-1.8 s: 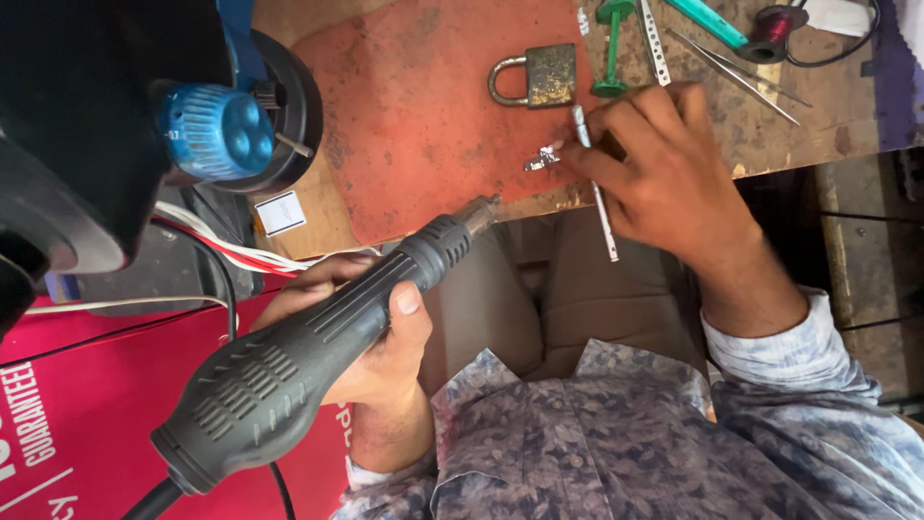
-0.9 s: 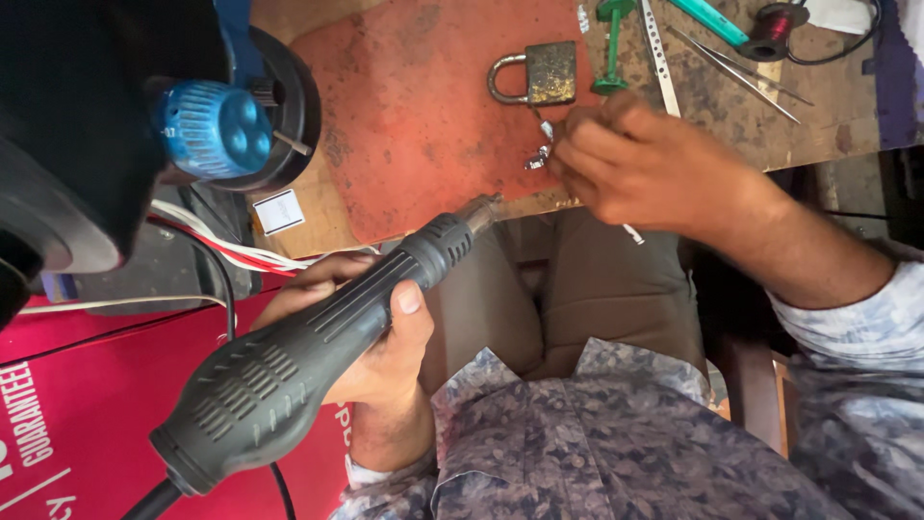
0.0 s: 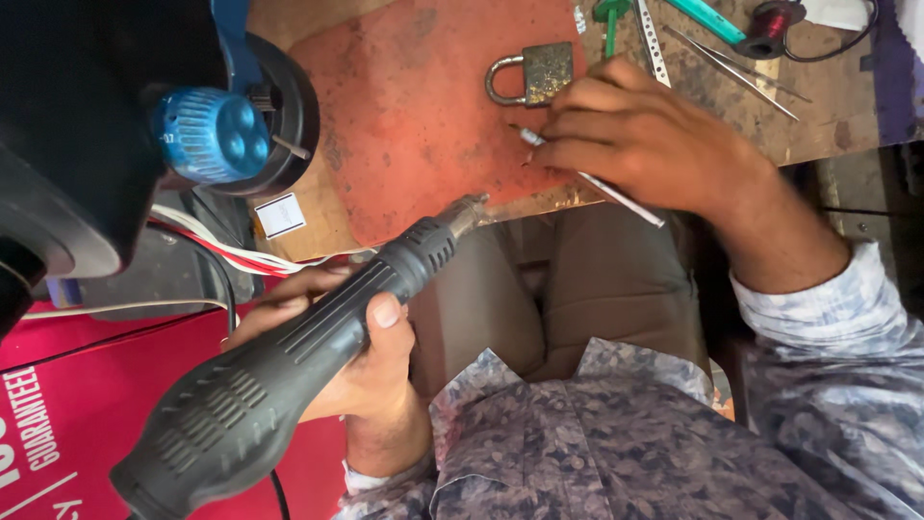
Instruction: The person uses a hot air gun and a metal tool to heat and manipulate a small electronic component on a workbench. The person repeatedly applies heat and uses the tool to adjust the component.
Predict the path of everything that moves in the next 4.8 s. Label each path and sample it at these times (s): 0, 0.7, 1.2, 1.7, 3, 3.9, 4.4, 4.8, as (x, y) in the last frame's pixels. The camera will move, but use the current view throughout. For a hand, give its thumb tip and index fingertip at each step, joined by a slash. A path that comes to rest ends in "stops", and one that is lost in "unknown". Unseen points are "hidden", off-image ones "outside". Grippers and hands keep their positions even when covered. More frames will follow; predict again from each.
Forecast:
slim silver precision knife: (589, 176) (590, 141) (590, 81) (589, 115) (673, 44) stops
worn brass padlock: (537, 75) (537, 75) (539, 76) (528, 113) (523, 132) stops
flux syringe with green plunger: (612, 9) (612, 9) (612, 9) (612, 9) (614, 44) (684, 149) (662, 159) (660, 159)
left hand: (385, 297)/(277, 310) (383, 297)/(279, 309) (385, 293)/(281, 307) (386, 296)/(282, 306) (395, 295)/(288, 306) stops
right hand: (562, 176)/(544, 157) (559, 130)/(541, 110) (560, 110)/(538, 56) (547, 154)/(542, 92) (634, 37)/(606, 22) (897, 130)/(697, 166) (841, 152)/(659, 183) (837, 149)/(655, 184)

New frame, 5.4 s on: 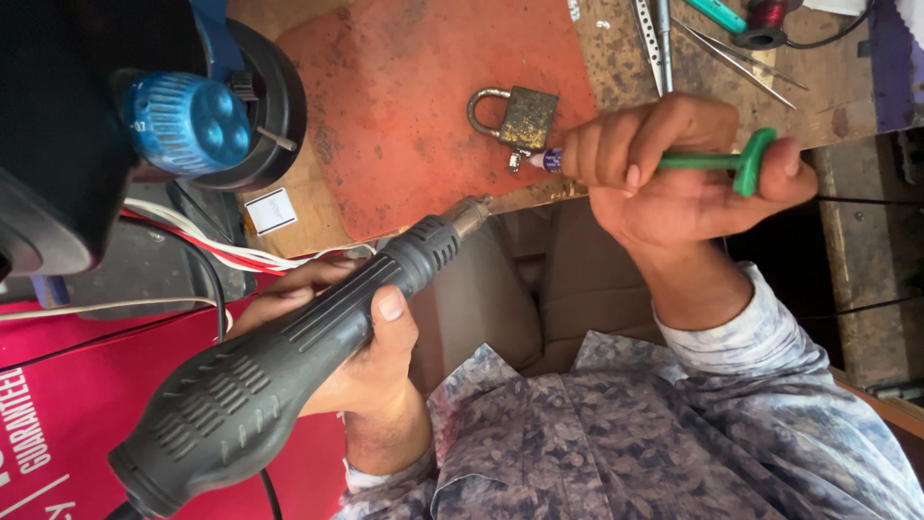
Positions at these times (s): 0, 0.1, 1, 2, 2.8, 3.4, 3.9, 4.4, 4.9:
dark grey hot air gun: (290, 347) (290, 347) (297, 344) (356, 297) (376, 266) (385, 253) (382, 260) stops
slim silver precision knife: (666, 32) (666, 32) (666, 32) (773, 108) (608, 260) (615, 257) stops
flux syringe with green plunger: (642, 162) (642, 169) hidden (683, 25) stops
left hand: (388, 289)/(281, 303) (387, 288)/(282, 301) (393, 293)/(295, 295) (451, 250)/(362, 240) (469, 228)/(389, 207) (476, 220)/(405, 204) (474, 228)/(401, 208) (475, 229)/(401, 205) (475, 230)/(410, 221)

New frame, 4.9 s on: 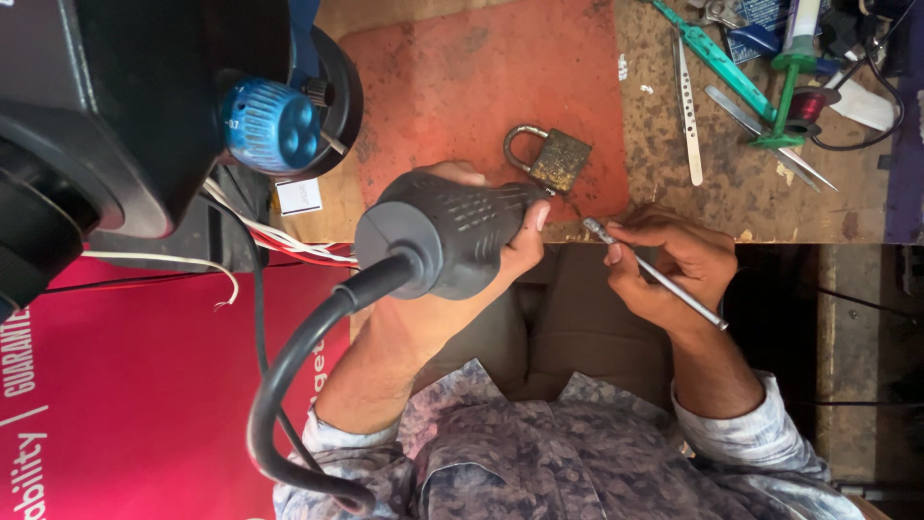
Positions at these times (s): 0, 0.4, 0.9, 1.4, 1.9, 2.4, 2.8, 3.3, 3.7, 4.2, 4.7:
dark grey hot air gun: (450, 225) (451, 225) (452, 222) (448, 218) (445, 216) (440, 217) (433, 229) (323, 321) (325, 310) stops
slim silver precision knife: (651, 270) (652, 270) (654, 270) (653, 270) (654, 270) (653, 271) (652, 272) (621, 269) (622, 271) (612, 269) (620, 265)
left hand: (541, 213)/(489, 190) (539, 212)/(494, 193) (541, 215)/(479, 178) (541, 209)/(481, 176) (536, 208)/(474, 176) (535, 207)/(471, 176) (526, 215)/(460, 180) (414, 267)/(307, 272) (415, 262)/(314, 269) (420, 260)/(317, 267) (422, 256)/(317, 264)
right hand: (611, 240)/(616, 228) (611, 240)/(615, 228) (612, 241)/(617, 228) (613, 241)/(618, 229) (612, 241)/(617, 229) (613, 241)/(615, 228) (608, 242)/(613, 230) (584, 244)/(591, 230) (584, 245)/(592, 231) (583, 250)/(587, 235) (591, 239)/(590, 230)

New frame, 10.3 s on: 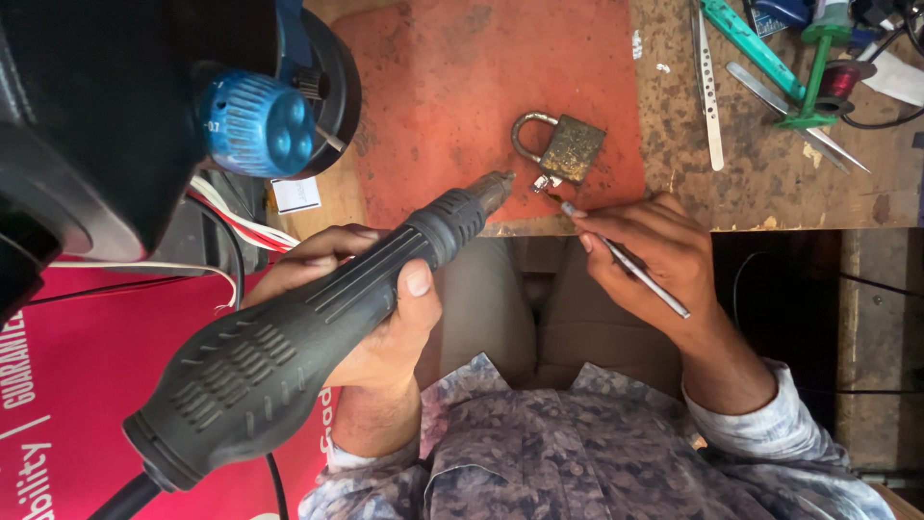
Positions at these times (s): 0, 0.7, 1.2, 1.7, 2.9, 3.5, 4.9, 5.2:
dark grey hot air gun: (318, 315) (321, 315) (321, 315) (321, 315) (421, 242) (425, 241) stops
left hand: (419, 259)/(309, 268) (425, 259)/(316, 268) (422, 260)/(314, 269) (424, 260)/(316, 268) (523, 200)/(467, 185) (529, 202)/(462, 180) stops

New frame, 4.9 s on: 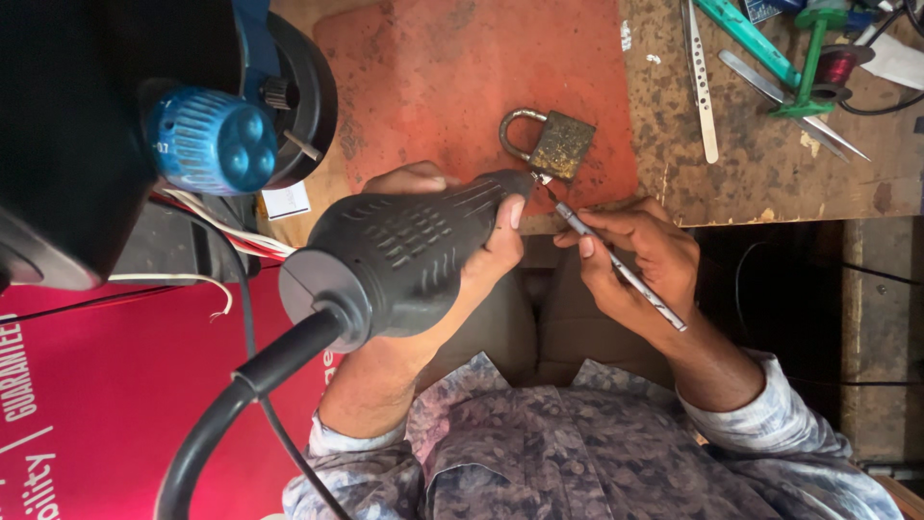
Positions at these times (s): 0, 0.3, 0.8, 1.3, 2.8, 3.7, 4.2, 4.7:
dark grey hot air gun: (411, 250) (414, 249) (416, 248) (416, 247) (304, 307) stops
slim silver precision knife: (616, 263) (615, 263) (617, 262) (616, 261) (598, 260) (591, 257) stops
left hand: (517, 206)/(439, 179) (517, 205)/(441, 181) (518, 210)/(442, 186) (518, 208)/(445, 182) (393, 253)/(289, 264) stops
right hand: (579, 236)/(583, 216) (578, 237)/(583, 215) (578, 237)/(583, 215) (578, 237)/(583, 215) (567, 241)/(569, 212) (561, 243)/(563, 212) stops

